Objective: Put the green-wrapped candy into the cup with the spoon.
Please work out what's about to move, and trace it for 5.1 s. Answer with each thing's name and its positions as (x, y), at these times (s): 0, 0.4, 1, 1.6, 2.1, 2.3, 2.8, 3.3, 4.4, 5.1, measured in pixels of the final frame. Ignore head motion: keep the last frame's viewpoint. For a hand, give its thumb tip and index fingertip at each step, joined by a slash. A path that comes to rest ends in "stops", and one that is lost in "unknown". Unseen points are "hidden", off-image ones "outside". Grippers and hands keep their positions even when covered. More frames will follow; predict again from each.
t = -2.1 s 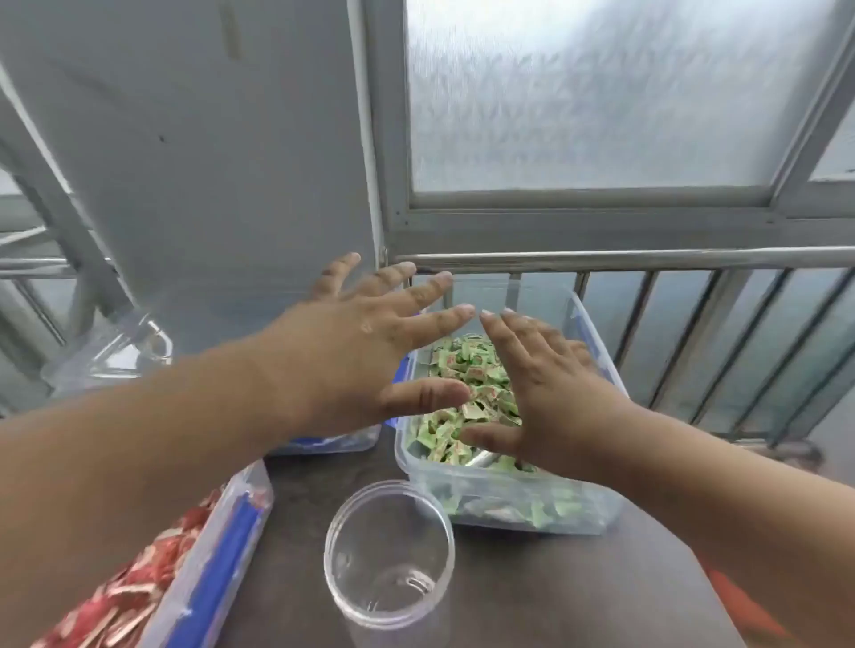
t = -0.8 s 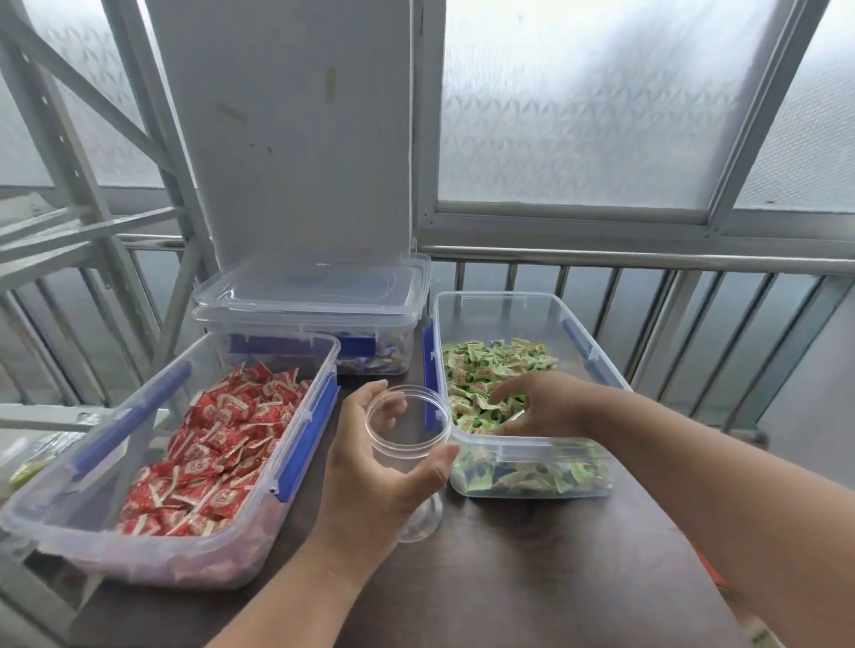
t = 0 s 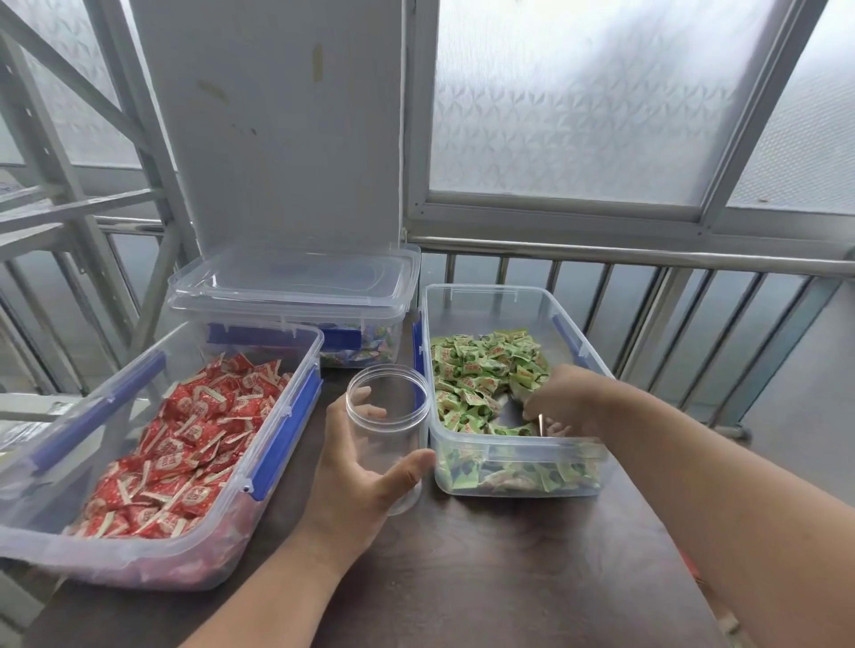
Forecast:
transparent plastic cup: (390, 438) (391, 430) (397, 429) (403, 425) (398, 425) (399, 420) (395, 418) stops
metal scoop: (518, 406) (531, 372) (531, 340) (479, 337) (452, 350) (453, 354) (447, 333) (516, 345) (480, 358) (501, 334)
bunch of green-wrapped candies: hidden (519, 366) (512, 352) (450, 348) (423, 372) (426, 378) (356, 451) (371, 449) stops
left hand: (436, 463)/(376, 389) (419, 447)/(343, 373) (423, 448)/(358, 380) (425, 448)/(367, 382) (416, 441)/(352, 373) (415, 443)/(353, 373) (407, 439)/(341, 371) (417, 439)/(336, 367) (420, 445)/(372, 382) (419, 445)/(371, 382)
right hand: (534, 418)/(543, 418) (550, 405)/(552, 382) (558, 377)/(555, 374) (526, 355)/(507, 359) (494, 340)/(493, 345) (496, 323)/(482, 328) (486, 293)/(474, 298) (557, 358)/(546, 362) (506, 377)/(502, 387) (536, 359)/(537, 365)

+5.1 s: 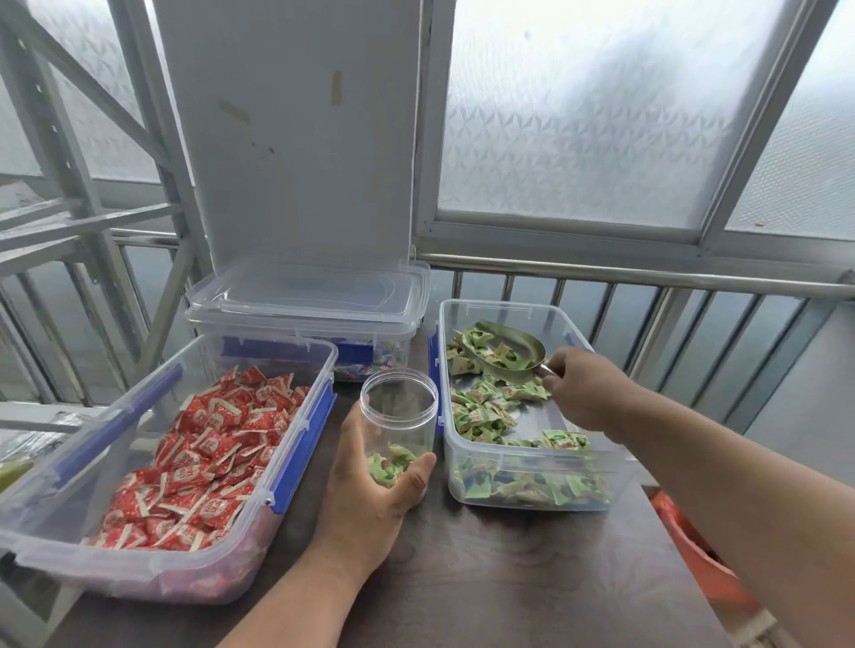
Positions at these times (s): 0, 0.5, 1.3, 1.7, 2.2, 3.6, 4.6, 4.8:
metal scoop: (508, 350) (467, 329) (452, 332) (506, 345) (511, 387) (502, 330) (447, 317) (498, 350)
right hand: (547, 376)/(547, 382) (529, 340)/(515, 342) (533, 299)/(504, 283) (547, 355)/(554, 370) (526, 380)/(555, 386) (558, 365)/(541, 364) (531, 315)/(513, 310) (557, 362)/(556, 374)

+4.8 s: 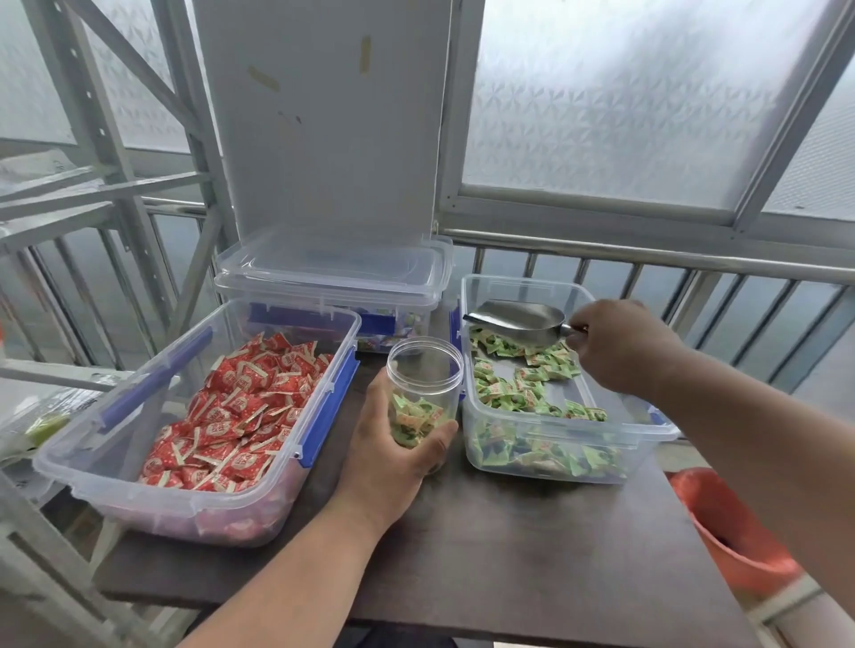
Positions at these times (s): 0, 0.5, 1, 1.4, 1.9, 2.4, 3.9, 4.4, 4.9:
transparent plastic cup: (423, 398) (421, 370) stops
metal scoop: (521, 323) (556, 372) (510, 341) (517, 342) (508, 287) (492, 274) (550, 341) (551, 309) (500, 303)
bunch of green-wrapped candies: (417, 420) (416, 388) stops
left hand: (454, 427)/(411, 368) (443, 389)/(372, 345) (437, 396)/(386, 344) (439, 399)/(395, 350) (438, 397)/(396, 346) (438, 399)/(403, 350) (440, 398)/(397, 347) (441, 397)/(401, 347) (437, 401)/(392, 350)
right hand: (581, 336)/(579, 348) (564, 357)/(610, 374) (538, 361)/(541, 359) (548, 372)/(551, 371) (569, 309)/(554, 305) (573, 276)/(562, 286) (581, 363)/(576, 371) (588, 329)/(589, 342) (559, 295)/(565, 316)

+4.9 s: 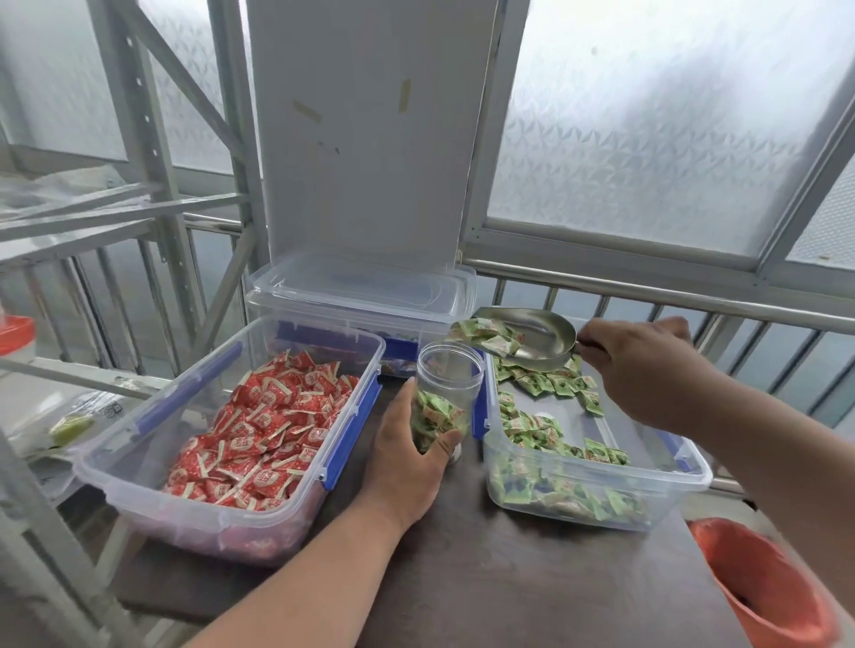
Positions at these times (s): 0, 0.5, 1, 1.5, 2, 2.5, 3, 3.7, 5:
metal scoop: (526, 338) (514, 329) (539, 338) (569, 394) (531, 370) (534, 370) (544, 374) (555, 336) (535, 321)
right hand: (586, 335)/(591, 356) (582, 307)/(566, 309) (596, 333)/(597, 346) (588, 386)/(613, 389) (555, 366)/(566, 378) (556, 384)/(547, 381) (575, 410)/(582, 401) (611, 388)/(593, 391) (628, 340)/(594, 329)

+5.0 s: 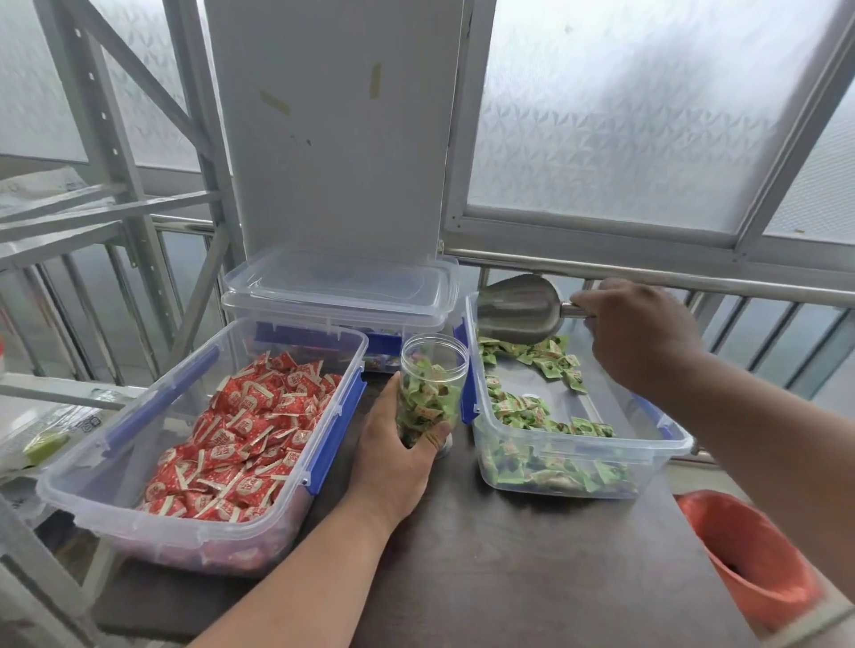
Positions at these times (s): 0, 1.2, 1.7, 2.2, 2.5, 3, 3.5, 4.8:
metal scoop: (518, 309) (550, 369) (528, 360) (533, 357) (538, 337) (567, 357) (539, 332) (460, 321)
right hand: (612, 323)/(577, 313) (611, 353)/(606, 373) (562, 392)/(559, 409) (577, 378)/(569, 385) (571, 333)/(592, 371) (591, 336)/(637, 369) (586, 319)/(624, 361) (500, 286)/(554, 293)

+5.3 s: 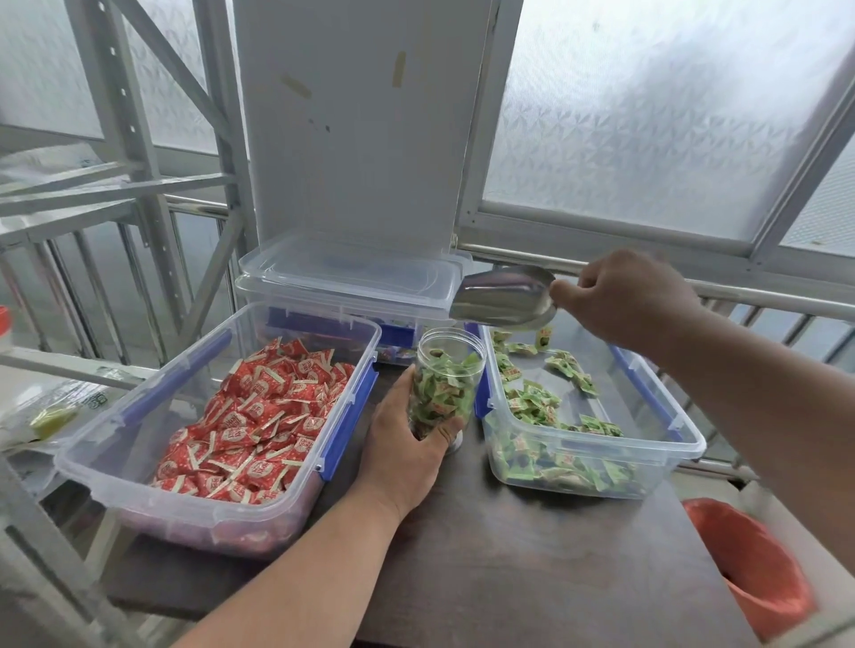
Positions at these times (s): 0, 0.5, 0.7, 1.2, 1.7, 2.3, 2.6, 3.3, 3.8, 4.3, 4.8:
metal scoop: (508, 298) (552, 370) (542, 375) (522, 365) (543, 349) (546, 321) (508, 321) (486, 321) (506, 291) (561, 374) (539, 355)
right hand: (551, 279)/(594, 315) (585, 359)/(617, 372) (583, 360)/(606, 373) (564, 395)/(561, 400) (591, 382)/(587, 395) (591, 335)/(602, 360) (574, 317)/(576, 334) (535, 301)/(542, 315) (565, 291)/(574, 308) (620, 387)/(617, 403) (565, 357)/(581, 363)

